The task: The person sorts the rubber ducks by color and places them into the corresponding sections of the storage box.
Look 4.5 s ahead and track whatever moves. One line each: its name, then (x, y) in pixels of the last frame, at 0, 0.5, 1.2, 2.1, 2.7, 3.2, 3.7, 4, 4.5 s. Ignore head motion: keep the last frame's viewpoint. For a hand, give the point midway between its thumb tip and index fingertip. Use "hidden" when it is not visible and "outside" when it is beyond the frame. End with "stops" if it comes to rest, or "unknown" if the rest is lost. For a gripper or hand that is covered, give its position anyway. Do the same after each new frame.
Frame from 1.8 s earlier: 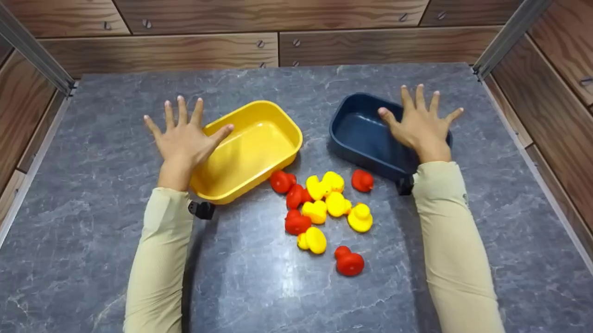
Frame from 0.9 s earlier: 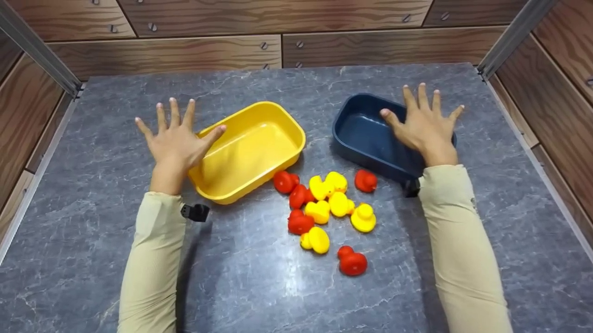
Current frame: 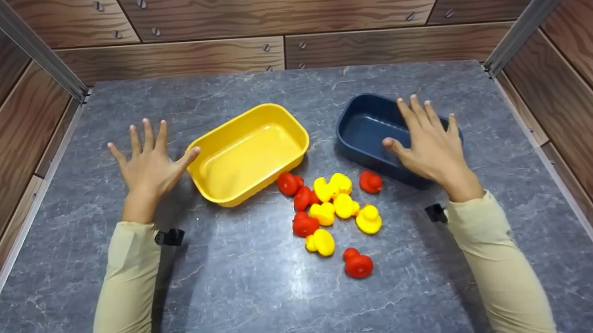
yellow rubber duck: (369, 219) (369, 219) (369, 219) (369, 219) (372, 208) (360, 173) (326, 143) (308, 132) (285, 122)
left hand: (193, 141) (194, 156) (207, 172) (209, 176) stops
right hand: (395, 126) (385, 156) (373, 208) (373, 223) (377, 212) (366, 181) (334, 151) (316, 143) (295, 133)

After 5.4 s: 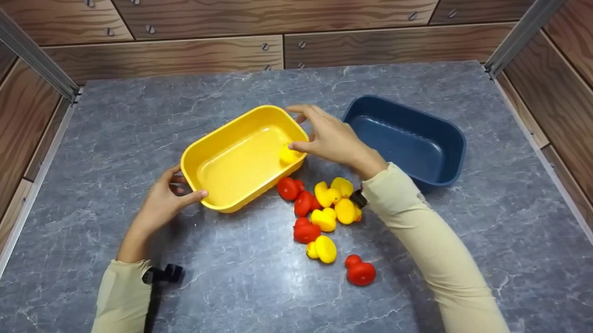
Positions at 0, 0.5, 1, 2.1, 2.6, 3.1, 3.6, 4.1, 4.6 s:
yellow rubber duck: (289, 154) (240, 186) stops
yellow rubber duck: (347, 212) (347, 212) (347, 212) (347, 212) (348, 212) (347, 212) (358, 209) (346, 191) (318, 168)
right hand: (296, 133) (319, 137) (340, 162) (358, 211) (355, 216) (354, 214) (365, 212) (356, 195) (328, 172)

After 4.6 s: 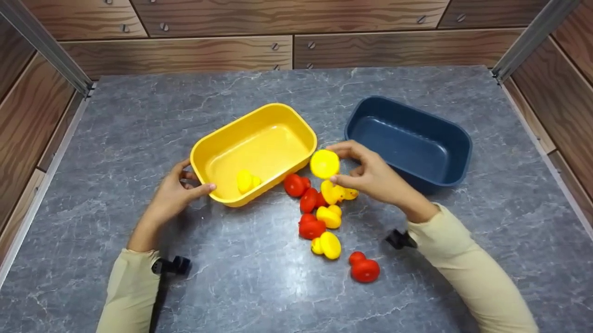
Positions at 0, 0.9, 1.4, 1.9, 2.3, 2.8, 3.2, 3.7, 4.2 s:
yellow rubber duck: (325, 165) (279, 133) (265, 170) stops
right hand: (335, 169) (292, 137) (297, 141) (316, 162) (327, 196) (334, 225) (338, 236) (338, 248) (338, 247)

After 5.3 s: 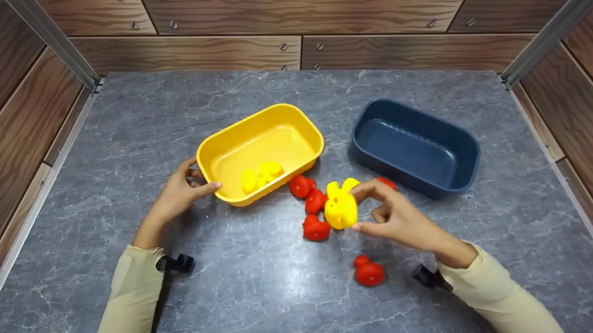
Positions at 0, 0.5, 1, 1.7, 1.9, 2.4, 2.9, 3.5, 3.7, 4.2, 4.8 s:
yellow rubber duck: (341, 212) (347, 175) (336, 144) (306, 136) (299, 132) (306, 123) (288, 132) stops
right hand: (359, 215) (361, 180) (349, 151) (321, 143) (314, 139) (317, 132) (319, 130) (323, 153) (329, 160) (343, 189) (351, 213)

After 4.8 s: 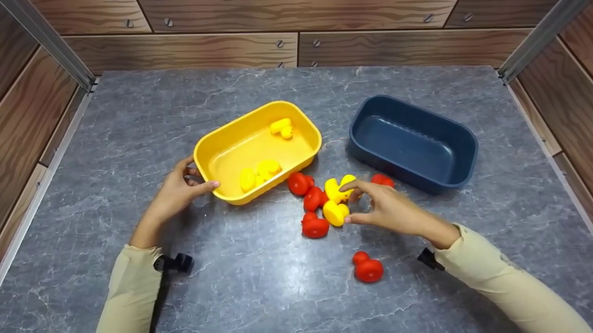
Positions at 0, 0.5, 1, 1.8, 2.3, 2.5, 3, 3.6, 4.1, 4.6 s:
yellow rubber duck: (335, 214) (336, 213) (337, 213) (348, 187) (345, 160) (341, 149) (327, 121) (310, 113) (303, 118) (291, 157)
right hand: (349, 210) (344, 217) (345, 215) (358, 192) (355, 166) (349, 155) (334, 129) (317, 119) (309, 125) (312, 125)

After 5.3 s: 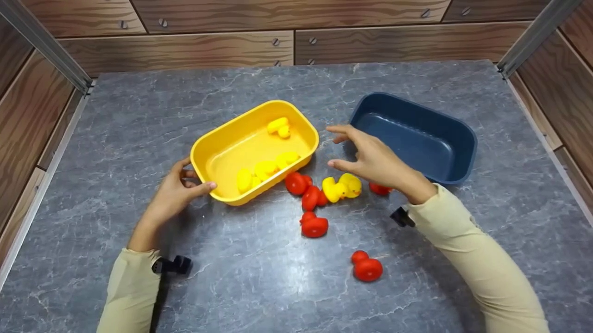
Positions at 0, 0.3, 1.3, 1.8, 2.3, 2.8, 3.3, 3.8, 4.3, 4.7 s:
yellow rubber duck: (333, 190) (333, 190) (331, 190) (332, 190) (332, 188) (331, 181) (340, 154) (326, 126) (309, 104) (303, 107)
right hand: (334, 152) (338, 167) (336, 193) (337, 195) (337, 193) (339, 185) (349, 159) (335, 132) (318, 112) (312, 114)

